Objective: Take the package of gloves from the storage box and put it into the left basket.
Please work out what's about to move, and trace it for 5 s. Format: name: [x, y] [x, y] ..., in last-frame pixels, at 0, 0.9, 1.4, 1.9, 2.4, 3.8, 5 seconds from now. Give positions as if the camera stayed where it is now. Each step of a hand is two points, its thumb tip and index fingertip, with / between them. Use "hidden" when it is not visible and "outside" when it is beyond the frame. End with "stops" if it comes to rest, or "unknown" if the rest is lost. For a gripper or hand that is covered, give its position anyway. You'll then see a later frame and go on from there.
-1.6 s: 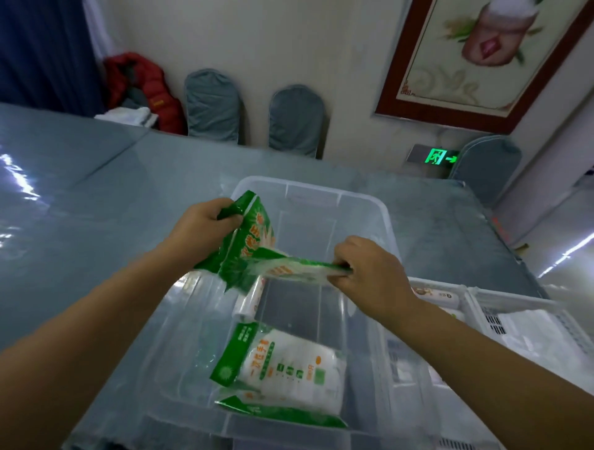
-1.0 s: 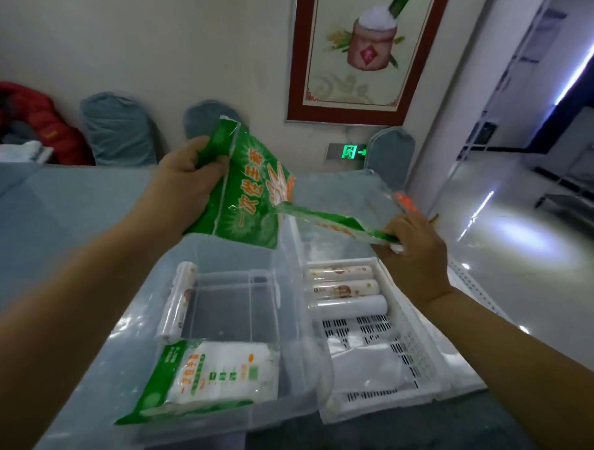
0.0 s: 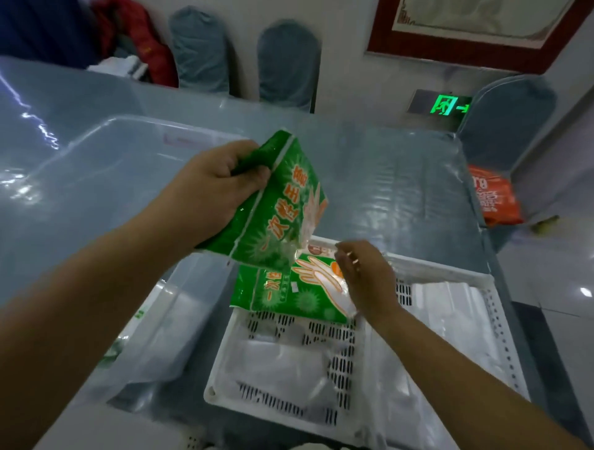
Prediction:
green glove package: [274, 206] [300, 291] [297, 289] [299, 281] [303, 278] [301, 274] [294, 351]
green glove package: [295, 289] [249, 255] [268, 272] [287, 290] [309, 310] [299, 297] [306, 407]
bundle of translucent plastic bags: [283, 369] [283, 369] [283, 369] [283, 369] [283, 369] [358, 299] [361, 279]
left hand: [269, 171]/[281, 166] [265, 307]/[258, 268] [287, 326]/[292, 274] [297, 307]/[290, 277] [287, 293]/[297, 284] [274, 303]/[269, 278] outside/[296, 402]
right hand: [338, 252]/[337, 248] [314, 284]/[322, 272] [314, 284]/[326, 274] [326, 278]/[321, 266] [331, 267]/[336, 271] [369, 313]/[373, 313] [367, 295]/[372, 295]

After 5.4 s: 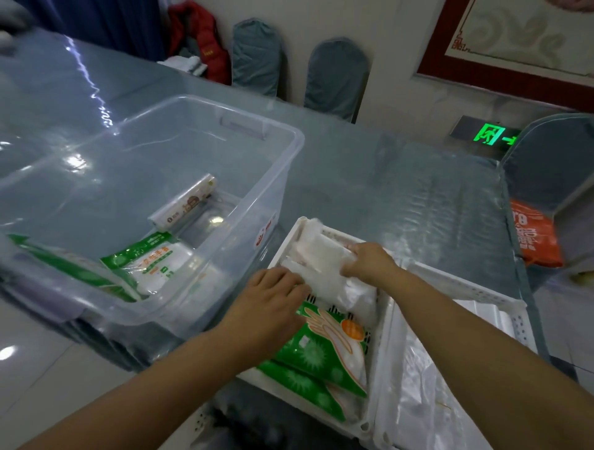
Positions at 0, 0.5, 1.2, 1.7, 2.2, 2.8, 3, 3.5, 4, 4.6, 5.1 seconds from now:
green glove package: [320, 341] [309, 352] [309, 352] [309, 352] [309, 352] [309, 352] [309, 352] [309, 352] [309, 352] [309, 352] [316, 365]
green glove package: [74, 269] [74, 269] [74, 269] [93, 265] [149, 170] [295, 193] [329, 241] [349, 280] [343, 327] [323, 324] [309, 314]
left hand: [304, 328]/[305, 297] [260, 244]/[261, 236] [36, 171]/[53, 157] [19, 168]/[42, 156] [87, 152]/[94, 107] [240, 159]/[248, 115] [300, 206]/[343, 167] [345, 329]/[349, 270] [313, 341]/[343, 308] [302, 327]/[336, 313] [286, 373]/[295, 366]
right hand: [339, 272]/[343, 261] [338, 244]/[341, 226] [32, 242]/[68, 244] [88, 252]/[96, 251] [171, 145]/[163, 142] [402, 193]/[372, 201] [364, 231]/[368, 214] [350, 289]/[352, 281] [365, 337]/[370, 332] [350, 375]/[357, 335] [342, 356]/[334, 319]

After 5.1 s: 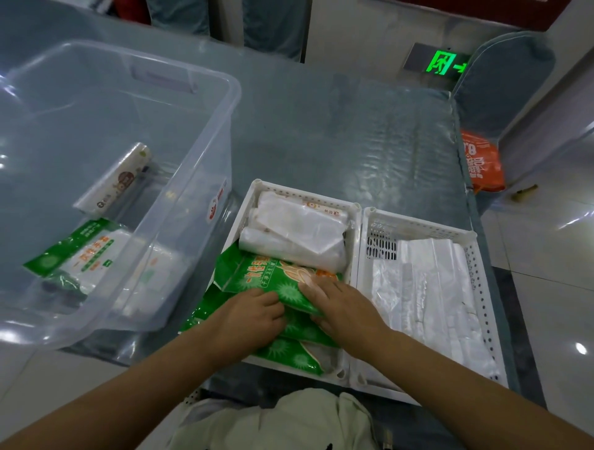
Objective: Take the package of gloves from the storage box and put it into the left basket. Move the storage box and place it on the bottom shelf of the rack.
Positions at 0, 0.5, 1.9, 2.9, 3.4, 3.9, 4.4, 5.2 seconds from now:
green glove package: [290, 327] [286, 331] [273, 330] stops
green glove package: [277, 280] [274, 283] [280, 304] stops
bundle of translucent plastic bags: [299, 223] [299, 223] [280, 248] [287, 278] [300, 272] [266, 271] stops
clear plastic storage box: [107, 195] [107, 195] [107, 195] [107, 195] [107, 195] [107, 195] [108, 201] [107, 142]
left hand: [260, 343]/[267, 334] [274, 350]/[268, 349] [233, 252]/[232, 260] [289, 284]/[295, 267] [267, 242]/[284, 222] [109, 163]/[135, 156] outside outside
right hand: [313, 315]/[301, 281] [303, 324]/[291, 286] [309, 255]/[311, 258] [300, 299]/[292, 284] [344, 263]/[333, 256] [249, 209]/[236, 206] [151, 188]/[158, 202] [145, 235]/[149, 232]

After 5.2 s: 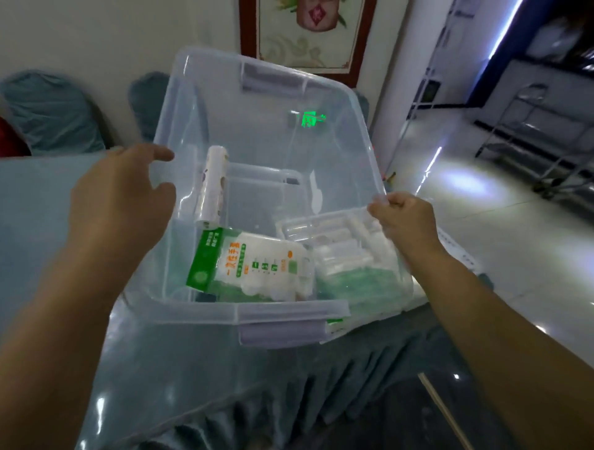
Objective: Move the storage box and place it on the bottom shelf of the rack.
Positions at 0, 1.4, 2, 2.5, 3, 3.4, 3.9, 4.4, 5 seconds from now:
clear plastic storage box: [269, 204] outside [566, 248] [510, 216] [487, 177] [475, 160] [461, 139] [458, 122] [447, 109]
left hand: [170, 183]/[170, 150] outside [567, 203]/[566, 194] [523, 177]/[515, 169] [492, 138]/[486, 134] [483, 124]/[475, 121] [466, 107]/[462, 107] [457, 93]/[453, 92] [450, 82]/[448, 81]
right hand: [368, 207]/[370, 204] outside outside [588, 180]/[587, 181] [543, 145]/[544, 145] [524, 130]/[524, 131] [500, 111]/[500, 111] [488, 98]/[490, 97] [475, 86]/[476, 83]

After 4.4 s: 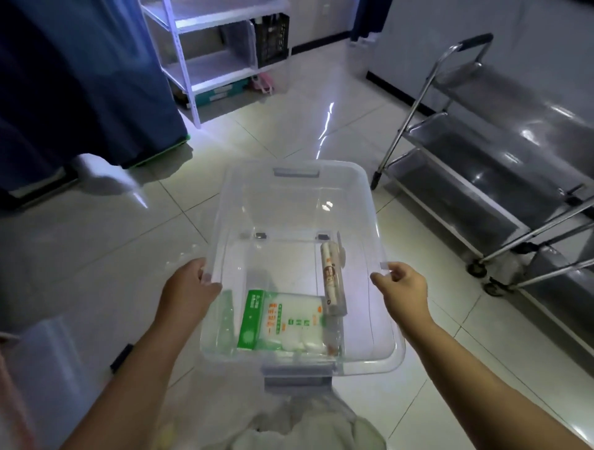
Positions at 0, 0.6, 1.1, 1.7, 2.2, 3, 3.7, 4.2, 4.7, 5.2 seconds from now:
clear plastic storage box: [299, 271] [284, 124] [262, 61] [258, 32] [238, 27] [215, 43] [211, 48] stops
left hand: [218, 284]/[206, 262] [236, 123]/[228, 114] [221, 56]/[217, 51] [230, 29]/[223, 28] [214, 28]/[209, 28] [195, 44]/[193, 46] [200, 61]/[201, 58] [198, 56]/[199, 53] [203, 55]/[198, 58] [202, 56]/[198, 59]
right hand: [370, 273]/[376, 266] [331, 119]/[333, 111] [299, 53]/[300, 46] [287, 25]/[288, 25] [264, 19]/[262, 20] [235, 36]/[234, 36] [231, 44]/[233, 44] [237, 41]/[237, 44] [245, 21]/[246, 26] [226, 36]/[229, 35]

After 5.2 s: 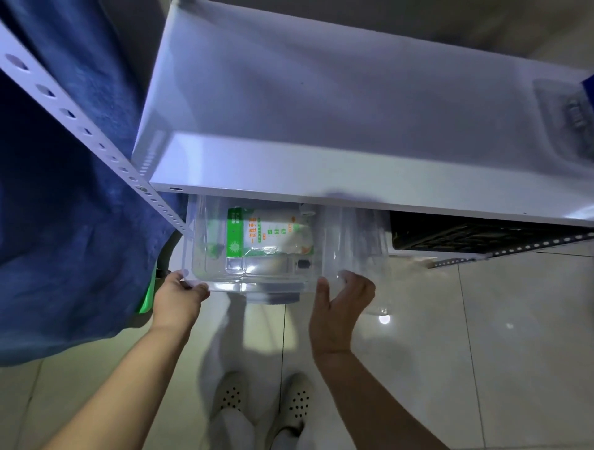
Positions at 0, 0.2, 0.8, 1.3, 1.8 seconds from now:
clear plastic storage box: [265, 243] [258, 243] [260, 249] [266, 246] [266, 221]
clear plastic box lid: [355, 255] [344, 259] [279, 242] [279, 243] [274, 219]
left hand: [204, 287]/[194, 276] [190, 284]/[193, 275] [144, 279]/[157, 271] [192, 266]/[195, 281] [215, 227]/[213, 228]
right hand: [322, 278]/[338, 274] [272, 280]/[294, 279] [170, 286]/[189, 273] [341, 275]/[351, 278] [328, 230]/[336, 226]

